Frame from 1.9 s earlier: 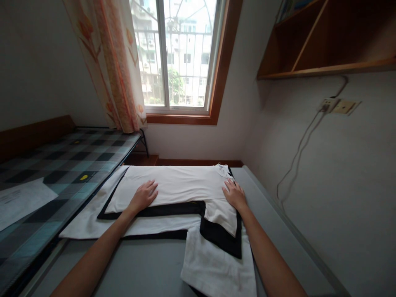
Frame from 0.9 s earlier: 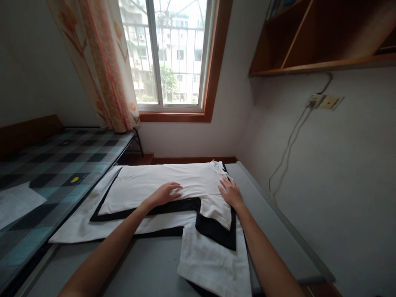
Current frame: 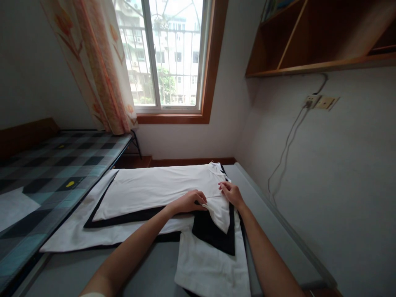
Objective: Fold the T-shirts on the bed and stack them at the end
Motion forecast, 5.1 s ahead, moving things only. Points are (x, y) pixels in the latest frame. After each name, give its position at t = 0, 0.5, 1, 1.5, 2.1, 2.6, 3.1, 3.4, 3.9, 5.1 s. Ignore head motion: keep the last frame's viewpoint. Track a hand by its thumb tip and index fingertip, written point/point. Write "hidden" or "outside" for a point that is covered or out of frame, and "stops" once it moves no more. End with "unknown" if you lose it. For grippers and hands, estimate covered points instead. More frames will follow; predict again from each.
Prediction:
left hand: (207, 211)/(209, 210) (200, 188)/(193, 196) (190, 189)/(192, 188) (194, 191)/(196, 184) (194, 191)/(194, 183) (197, 192)/(197, 188) (199, 195)/(200, 196) (199, 197)/(199, 199) (200, 196)/(201, 194) (194, 191)/(193, 188)
right hand: (220, 184)/(217, 186) (221, 197)/(215, 188) (213, 203)/(214, 203) (213, 190)/(211, 183) (213, 188)/(214, 182) (222, 185)/(220, 181) (220, 186)/(220, 183) (224, 185)/(222, 184) stops

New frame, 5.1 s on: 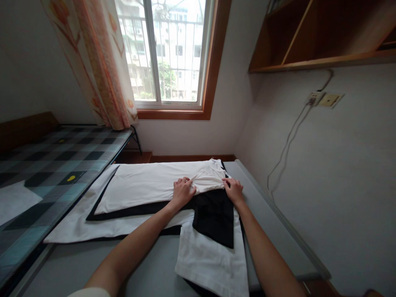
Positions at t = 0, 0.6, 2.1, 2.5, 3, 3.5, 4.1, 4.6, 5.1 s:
cream-white T-shirt: (165, 181) (166, 181) (167, 181) (171, 183) (171, 193) (169, 204) (170, 202) stops
pile of black and white T-shirts: (187, 206) (187, 206) (173, 207) (176, 210) (178, 224) (180, 236) (177, 240) stops
left hand: (194, 187)/(194, 184) (200, 194)/(203, 193) (101, 197)/(91, 199) (103, 205)/(100, 207) (92, 227)/(90, 228) (78, 248)/(77, 241) (93, 264)/(106, 247) (88, 255)/(90, 257) (86, 242)/(91, 241)
right hand: (225, 182)/(222, 180) (212, 186)/(211, 189) (223, 183)/(230, 178) (228, 189)/(235, 184) (237, 203)/(244, 196) (245, 217)/(252, 207) (248, 230)/(236, 220) (247, 224)/(241, 218) (246, 217)/(242, 214)

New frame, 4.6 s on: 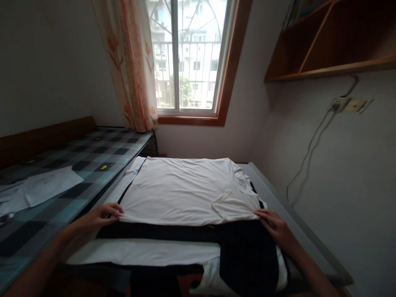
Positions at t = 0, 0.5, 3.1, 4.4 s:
cream-white T-shirt: (187, 190) (188, 187) (187, 178) (189, 180)
left hand: (120, 219)/(121, 224) (121, 208)/(122, 211) (134, 177)/(130, 182) (141, 178)/(140, 178)
right hand: (259, 219)/(253, 214) (258, 211)/(254, 210) (247, 185)/(251, 184) (245, 184)/(246, 185)

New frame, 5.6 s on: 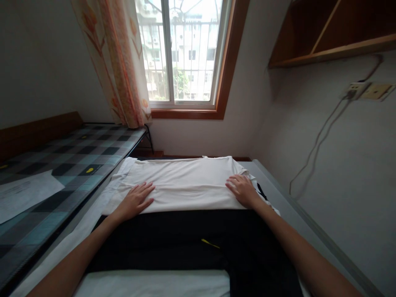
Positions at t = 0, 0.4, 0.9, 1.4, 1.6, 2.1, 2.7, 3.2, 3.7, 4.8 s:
left hand: (152, 200)/(156, 187) (151, 202)/(154, 190) (151, 202)/(155, 190) (151, 201)/(155, 190) (151, 201)/(155, 190) (151, 200)/(154, 190) (151, 200)/(155, 190) (152, 200)/(155, 190) (152, 197)/(154, 190) (209, 165)/(210, 159)
right hand: (227, 184)/(226, 182) (224, 157)/(225, 156) (221, 155)/(222, 159) (225, 152)/(224, 147) (225, 159)/(223, 152) (221, 160)/(220, 159) (221, 153)/(220, 147) (216, 165)/(219, 168) (230, 164)/(235, 162) (234, 164)/(230, 162)

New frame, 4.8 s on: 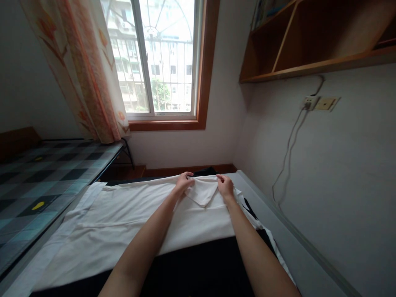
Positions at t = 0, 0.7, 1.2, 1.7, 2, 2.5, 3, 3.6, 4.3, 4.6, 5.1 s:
left hand: (193, 182)/(194, 175) (186, 177)/(189, 172) (186, 175)/(187, 170) (185, 173)/(187, 170) (186, 174)/(187, 172) (188, 176)/(189, 171) (192, 180)/(196, 175) (203, 188)/(196, 177) (199, 184)/(194, 176) stops
right hand: (219, 178)/(215, 176) (220, 175)/(215, 174) (221, 177)/(217, 171) (221, 176)/(218, 172) (219, 175)/(218, 172) (217, 178)/(216, 173) (217, 178)/(218, 171) (204, 186)/(203, 179) stops

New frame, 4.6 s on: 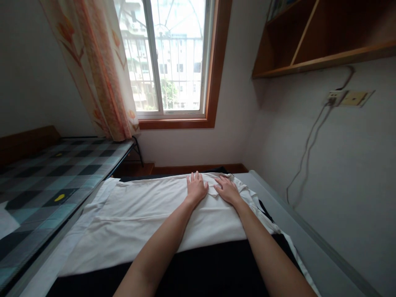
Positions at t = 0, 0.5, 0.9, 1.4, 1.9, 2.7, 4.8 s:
right hand: (215, 185)/(214, 179) (215, 185)/(214, 179) (215, 185)/(214, 179) (215, 185)/(214, 179) (215, 185)/(214, 179) (215, 185)/(214, 179) (232, 175)/(229, 174)

